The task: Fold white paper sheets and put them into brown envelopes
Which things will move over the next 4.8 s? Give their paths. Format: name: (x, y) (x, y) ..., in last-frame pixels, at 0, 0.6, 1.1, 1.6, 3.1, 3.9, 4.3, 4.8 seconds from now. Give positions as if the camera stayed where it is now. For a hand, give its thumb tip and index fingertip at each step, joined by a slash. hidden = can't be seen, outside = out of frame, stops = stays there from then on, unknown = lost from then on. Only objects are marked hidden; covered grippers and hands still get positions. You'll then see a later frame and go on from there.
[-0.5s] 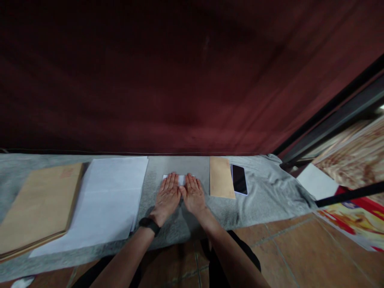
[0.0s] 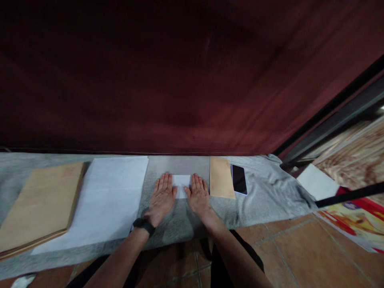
left hand: (174, 189)/(170, 177) (179, 190)/(170, 177) (171, 189)/(165, 178) (186, 202)/(186, 187) (189, 199)/(188, 185) (175, 192)/(177, 180) (174, 190)/(173, 178) (172, 189)/(167, 177)
right hand: (186, 188)/(192, 176) (181, 198)/(185, 184) (188, 196)/(193, 183) (192, 195)/(193, 183) (195, 194)/(194, 183) (177, 192)/(178, 182) (181, 188)/(185, 176) (187, 188)/(194, 177)

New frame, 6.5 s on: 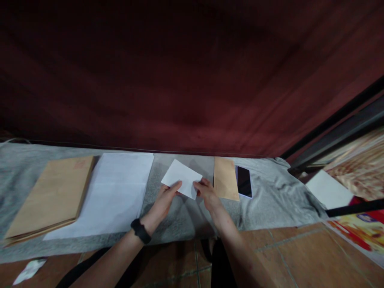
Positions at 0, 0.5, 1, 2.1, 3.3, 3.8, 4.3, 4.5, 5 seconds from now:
folded white paper sheet: (182, 178) (183, 189) stops
left hand: (182, 181)/(183, 179) (169, 186)/(169, 175) (169, 188)/(171, 180) (191, 199)/(187, 183) (181, 196)/(173, 180) (172, 196)/(173, 181) (175, 195)/(170, 181) (176, 195)/(169, 181) (186, 201)/(186, 185)

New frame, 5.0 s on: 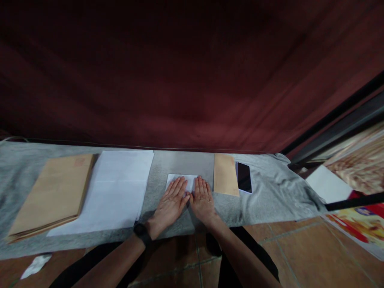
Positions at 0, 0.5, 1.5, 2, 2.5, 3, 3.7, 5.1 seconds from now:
folded white paper sheet: (183, 184) (185, 185) (185, 186) (185, 187) (186, 185) (188, 177) (188, 169) (179, 179)
left hand: (187, 197)/(186, 182) (188, 194)/(187, 181) (185, 193)/(184, 179) (181, 192)/(174, 177) (180, 188)/(174, 174) (177, 181)/(175, 184) (179, 176)/(178, 178) (168, 183)/(165, 167)
right hand: (190, 193)/(196, 180) (194, 192)/(197, 180) (191, 192)/(193, 180) (200, 188)/(200, 179) (199, 187)/(198, 189) (202, 180)/(203, 181) (196, 184)/(189, 174) (195, 186)/(194, 188)

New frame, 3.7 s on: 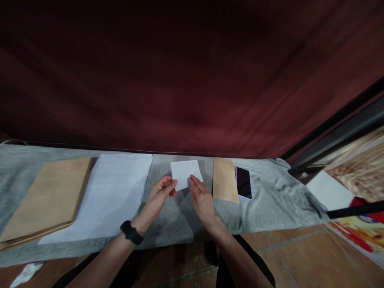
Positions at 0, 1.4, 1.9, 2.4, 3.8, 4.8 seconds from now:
folded white paper sheet: (186, 174) (177, 184) (181, 187) stops
left hand: (177, 181)/(176, 184) (166, 188)/(163, 172) (166, 190)/(167, 173) (193, 208)/(194, 192) (176, 195)/(176, 182) (168, 189)/(165, 179)
right hand: (194, 190)/(188, 179) (194, 191)/(192, 194) (196, 197)/(194, 203) (196, 196)/(194, 200) (184, 196)/(189, 182) (191, 193)/(196, 181)

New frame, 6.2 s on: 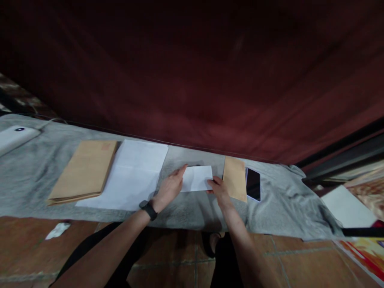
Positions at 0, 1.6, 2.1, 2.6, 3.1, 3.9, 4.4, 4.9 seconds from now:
folded white paper sheet: (197, 178) (193, 193) (194, 192) (195, 190) stops
brown envelope: (85, 168) (85, 167) (74, 166) (149, 153) (178, 163) (184, 158) (183, 160) (186, 161)
left hand: (179, 179)/(186, 165) (100, 173)/(70, 171) (79, 180)/(46, 173) (159, 173)/(157, 165) (188, 178)/(185, 171) (190, 176)/(188, 171) (189, 175)/(186, 169) (193, 179)/(191, 174)
right hand: (208, 180)/(208, 180) (208, 187)/(210, 185) (208, 187)/(210, 186) (208, 187)/(209, 185) (209, 183)/(209, 179) (200, 180)/(199, 176) (201, 179)/(200, 175) (204, 175)/(203, 174)

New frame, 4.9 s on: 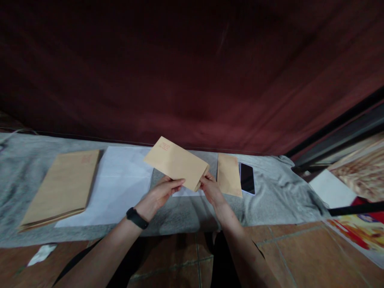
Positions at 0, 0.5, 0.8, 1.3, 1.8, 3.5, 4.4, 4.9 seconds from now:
brown envelope: (177, 163) (180, 173) (180, 182) (182, 183) (184, 181) (191, 194) stops
left hand: (186, 181)/(184, 176) (191, 196)/(196, 178) (184, 199)/(190, 170) (184, 198)/(193, 171) (186, 194)/(193, 169) (185, 205)/(200, 183) (183, 205)/(198, 185) (185, 210)/(200, 187)
right hand: (197, 176)/(197, 175) (203, 175)/(201, 173) (201, 179)/(198, 179) (203, 181)/(201, 180) (207, 178)/(205, 175) (178, 204)/(177, 185) unknown

